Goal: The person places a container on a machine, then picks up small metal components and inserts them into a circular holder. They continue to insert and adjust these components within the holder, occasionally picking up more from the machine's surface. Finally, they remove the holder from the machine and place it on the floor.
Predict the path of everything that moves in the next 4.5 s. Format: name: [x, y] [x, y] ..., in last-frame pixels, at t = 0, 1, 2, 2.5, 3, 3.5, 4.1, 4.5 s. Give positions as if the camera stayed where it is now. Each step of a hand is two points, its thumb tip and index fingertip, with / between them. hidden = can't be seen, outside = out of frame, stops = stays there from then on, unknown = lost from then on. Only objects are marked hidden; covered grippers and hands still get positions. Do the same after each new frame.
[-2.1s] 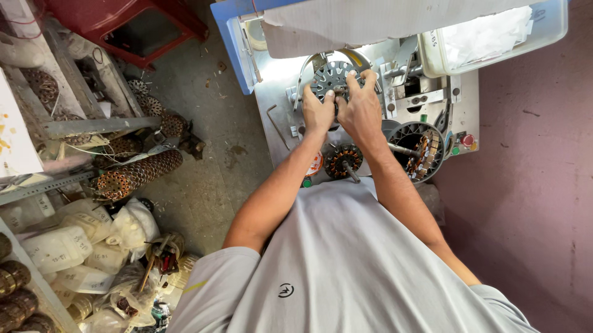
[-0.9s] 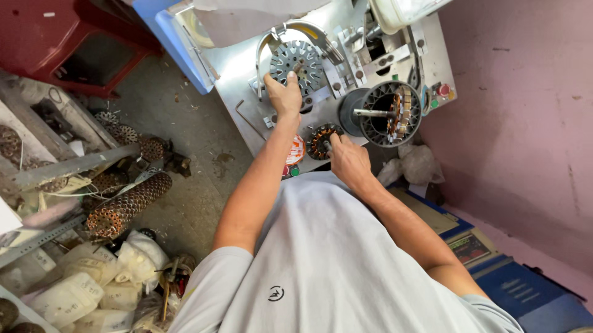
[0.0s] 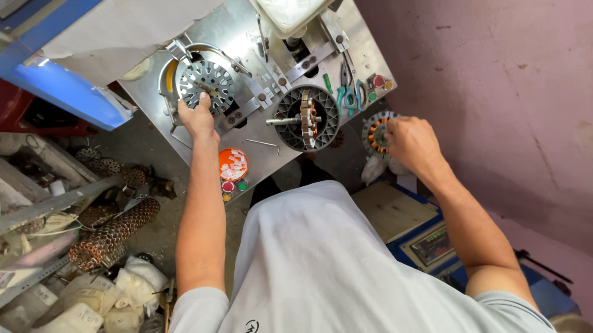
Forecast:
grey slotted stator core with shaft: [206, 87] [201, 85] [197, 86] [197, 94] stops
copper-wound stator with shaft: [383, 134] [341, 74] stops
small hex key: [263, 143] [263, 143] [240, 115] [240, 118] [240, 114] stops
left hand: [206, 93]/[194, 87] [197, 93]/[182, 93] [208, 121]/[212, 114] [218, 111]/[214, 103] stops
right hand: [390, 134]/[392, 134] [301, 177]/[307, 171] [226, 121]/[228, 119] [231, 127]/[231, 122] [225, 131]/[223, 124] [225, 133]/[224, 125] [226, 131]/[225, 125] [231, 123]/[231, 119]

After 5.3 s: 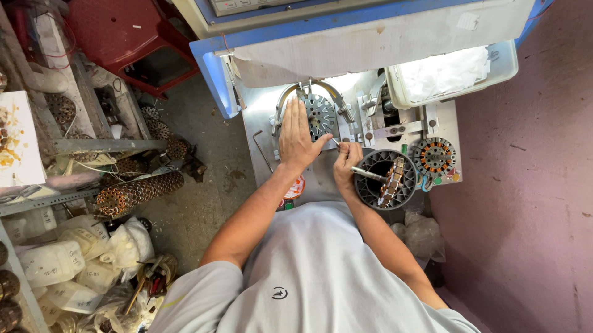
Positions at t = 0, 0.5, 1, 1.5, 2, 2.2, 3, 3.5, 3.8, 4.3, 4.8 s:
small hex key: [337, 143] [340, 142] [325, 151] [324, 153] [324, 149] [326, 153] [322, 166] stops
left hand: [330, 136]/[299, 100] [329, 138]/[300, 101] [312, 153]/[299, 144] [314, 138]/[314, 135] [314, 137]/[312, 134] [311, 136]/[311, 133] [326, 134]/[287, 108] stops
right hand: [344, 141]/[340, 145] [347, 136]/[342, 142] [337, 154]/[335, 159] [327, 148]/[321, 155] [324, 149]/[321, 154] [325, 149]/[325, 152] [321, 172]/[332, 163] [316, 120]/[322, 113] [317, 119]/[324, 111] [318, 118]/[326, 109] [319, 119]/[330, 109]

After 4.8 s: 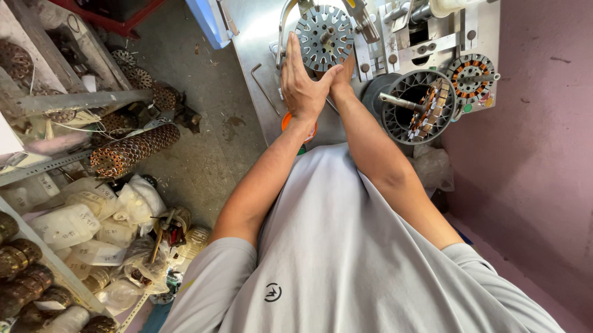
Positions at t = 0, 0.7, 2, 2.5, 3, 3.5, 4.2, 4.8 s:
grey slotted stator core with shaft: [324, 38] [293, 29] stops
orange dish of white pieces: [295, 125] [295, 125] [295, 125] [295, 125] [295, 125] [295, 125] [275, 125] [251, 135]
left hand: [342, 66]/[292, 33] [296, 147]/[283, 142] [286, 149]/[273, 149] [285, 151]/[271, 152] [287, 151]/[274, 150] [287, 147]/[280, 145] [283, 152]/[269, 142] [251, 5]/outside
right hand: [325, 51]/[337, 37] [323, 105]/[334, 78] [309, 79]/[345, 45] [309, 73]/[342, 39] outside [333, 103]/[338, 107] [296, 137]/[299, 134] [301, 131]/[302, 130]

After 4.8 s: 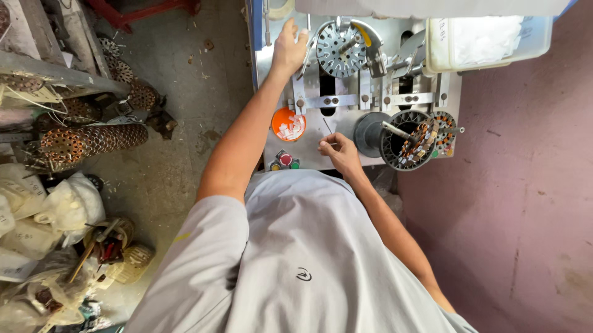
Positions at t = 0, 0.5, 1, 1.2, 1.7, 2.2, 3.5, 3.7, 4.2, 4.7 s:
left hand: [306, 26]/[293, 14] [332, 24]/[329, 17] [339, 41]/[334, 39] [345, 104]/[341, 101] [294, 162]/[280, 148] [292, 165]/[283, 148] [349, 163]/[351, 161] [335, 163]/[337, 161] [304, 170]/[304, 167] [338, 164]/[335, 157]
right hand: [323, 144]/[322, 144] [345, 139]/[341, 138] [358, 74]/[356, 70] [347, 60]/[337, 57] [353, 133]/[346, 130] [354, 134]/[347, 132] [422, 64]/[421, 63] [432, 77]/[427, 72] [401, 39]/[408, 39] [427, 37]/[427, 39]

